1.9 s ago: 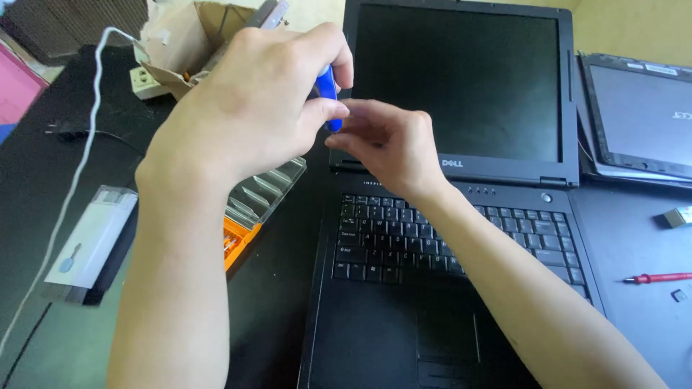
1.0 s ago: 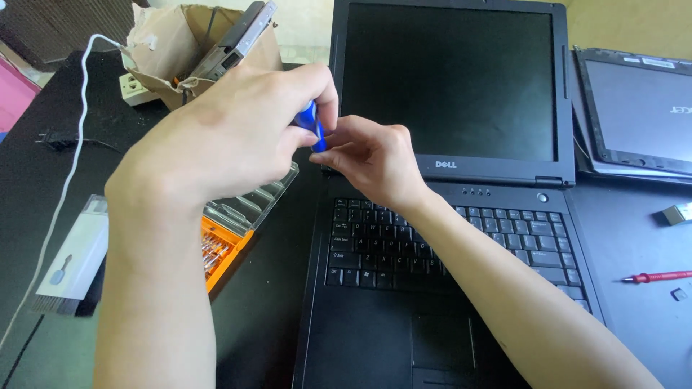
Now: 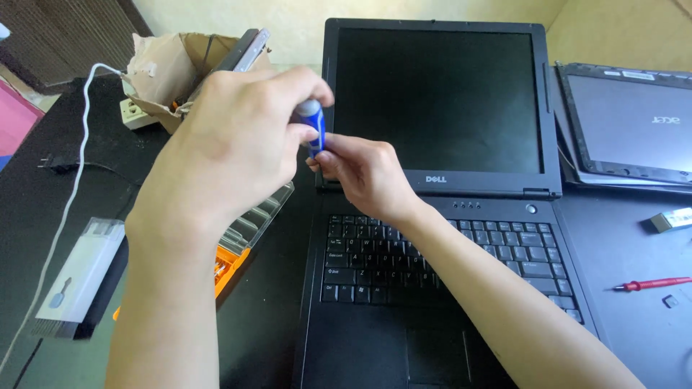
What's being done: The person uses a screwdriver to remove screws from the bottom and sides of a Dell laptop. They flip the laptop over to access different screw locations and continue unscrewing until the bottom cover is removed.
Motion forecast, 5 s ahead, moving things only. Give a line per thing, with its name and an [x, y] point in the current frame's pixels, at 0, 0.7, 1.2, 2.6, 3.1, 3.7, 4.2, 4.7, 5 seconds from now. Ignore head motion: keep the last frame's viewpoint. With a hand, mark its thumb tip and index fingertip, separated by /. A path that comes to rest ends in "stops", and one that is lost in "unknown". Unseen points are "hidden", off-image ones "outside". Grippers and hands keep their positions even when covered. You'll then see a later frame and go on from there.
blue-handled screwdriver: [315, 140] [310, 153] [326, 145] [315, 156] [312, 131] [299, 134] [304, 133] [301, 145] [312, 169]
left hand: [300, 126]/[321, 103] [309, 130]/[331, 123] [326, 123]/[348, 120] [331, 126]/[317, 116] [332, 141]/[327, 124] [331, 136]/[294, 131] [319, 141]/[311, 119] [329, 167]/[310, 150] [300, 167]/[328, 164]
right hand: [321, 155]/[311, 159] [312, 166]/[307, 148] [329, 156]/[319, 128] [298, 180]/[308, 142] [304, 164]/[320, 162] [293, 189]/[304, 145] [296, 180]/[303, 133] [295, 191]/[307, 162] [311, 188]/[309, 178]

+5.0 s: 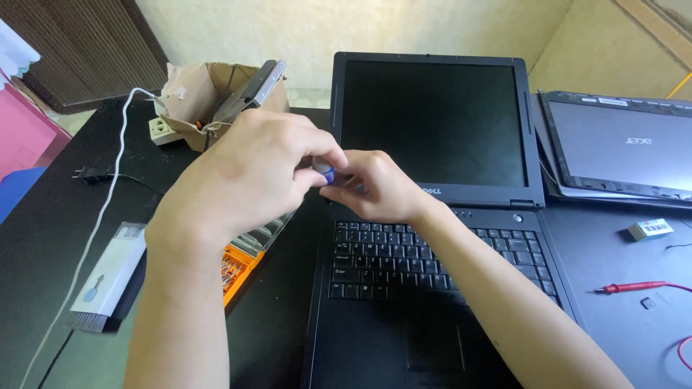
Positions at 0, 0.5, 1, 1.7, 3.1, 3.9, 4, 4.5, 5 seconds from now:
blue-handled screwdriver: [328, 175] [335, 181] [330, 171] [329, 173] [255, 141] [236, 116] [214, 112] [296, 208] [290, 228]
left hand: [320, 172]/[341, 170] [339, 191]/[368, 167] [342, 202]/[354, 158] [328, 177]/[344, 171] [233, 130]/[228, 114] [201, 100]/[170, 82] [126, 56]/[91, 41] [322, 199]/[311, 182] [346, 177]/[333, 169]
right hand: [325, 193]/[323, 184] [323, 193]/[332, 181] [330, 194]/[321, 175] [318, 197]/[317, 175] [331, 219]/[327, 217] [343, 205]/[336, 189] [427, 192]/[423, 180] [549, 212]/[558, 186] [541, 186]/[542, 175]

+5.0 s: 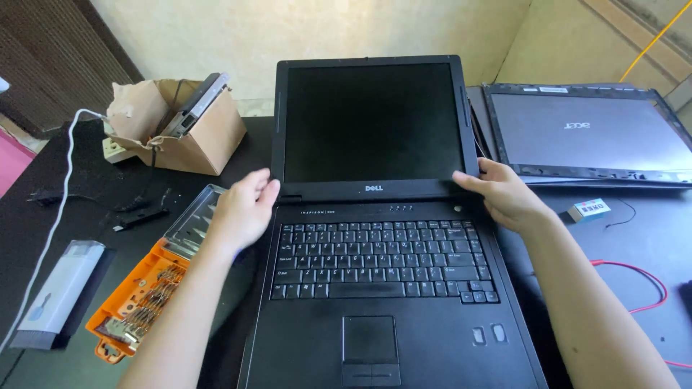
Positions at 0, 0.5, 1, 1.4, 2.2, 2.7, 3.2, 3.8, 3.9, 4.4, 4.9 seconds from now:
black Dell laptop: [375, 217] [376, 217] [376, 218] [377, 228] [381, 292] [383, 291] [381, 289] [392, 181] [391, 186] [384, 229] [369, 230]
left hand: [276, 182]/[269, 175] [283, 196]/[288, 180] [283, 199]/[260, 174] [279, 207]/[268, 200] [348, 289]/[328, 227] [348, 290]/[297, 238] [293, 239]/[249, 223] [218, 144]/[193, 99] [215, 177]/[195, 125] [229, 290]/[223, 219] [250, 291]/[233, 222]
right hand: [472, 177]/[477, 167] [460, 191]/[478, 181] [464, 192]/[461, 167] [484, 202]/[483, 196] [399, 280]/[402, 225] [404, 257]/[425, 216] [455, 209]/[494, 226] [568, 167]/[586, 137] [570, 197]/[606, 138] [512, 293]/[542, 220] [469, 294]/[486, 237]

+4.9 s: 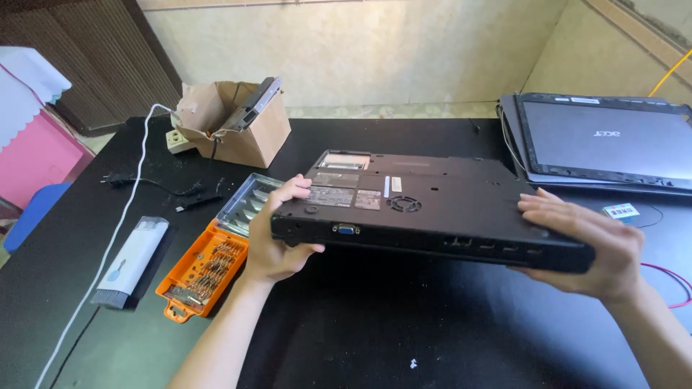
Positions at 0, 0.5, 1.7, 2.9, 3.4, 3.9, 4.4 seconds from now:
blue-handled screwdriver: [277, 207] [277, 207] [277, 207] [277, 207] [277, 207] [277, 207] [298, 189]
black Dell laptop: [419, 207] [421, 197] [418, 192] [422, 179] [443, 173] [453, 148] [461, 140]
left hand: [322, 247]/[306, 193] [336, 257]/[333, 202] [342, 251]/[341, 205] [355, 241]/[325, 193] [370, 219]/[354, 192] [302, 213]/[302, 148] [294, 197]/[289, 198]
right hand: [509, 266]/[527, 214] [488, 276]/[485, 234] [486, 272]/[477, 225] [501, 255]/[497, 225] [472, 240]/[503, 178] [410, 183]/[451, 149] [419, 185]/[462, 141]

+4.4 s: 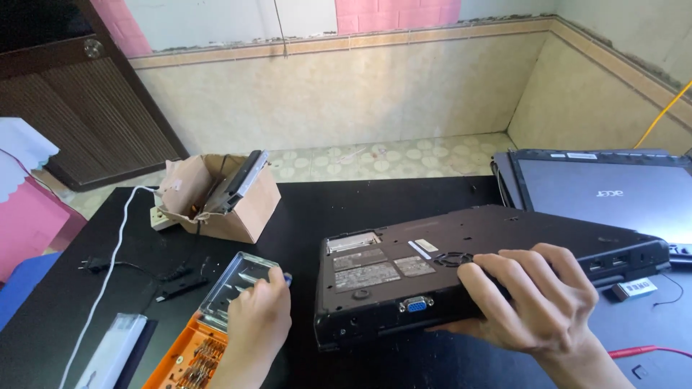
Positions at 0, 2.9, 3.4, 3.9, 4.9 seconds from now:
blue-handled screwdriver: [287, 280] [262, 382] outside outside outside
black Dell laptop: [465, 263] [485, 285] [480, 284] [474, 282] [452, 254]
left hand: [282, 288]/[277, 289] [104, 354]/[187, 318] outside outside outside/[326, 347]
right hand: [421, 324]/[467, 269] [391, 328]/[456, 279] [382, 322]/[448, 282] [382, 319]/[445, 279] [376, 293]/[427, 260]

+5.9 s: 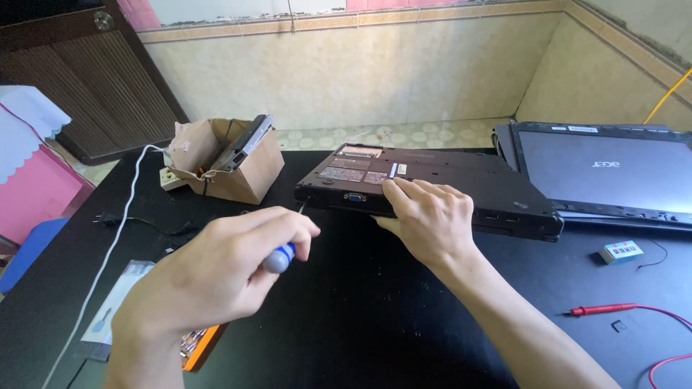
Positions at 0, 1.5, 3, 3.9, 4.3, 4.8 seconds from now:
blue-handled screwdriver: [285, 250] [282, 235] [264, 234] [270, 204] [241, 202] hidden
left hand: [268, 259]/[302, 251] [304, 247]/[312, 236] [293, 269]/[274, 251] [295, 214]/[257, 191] [226, 155]/[192, 194] [311, 212]/[308, 193]

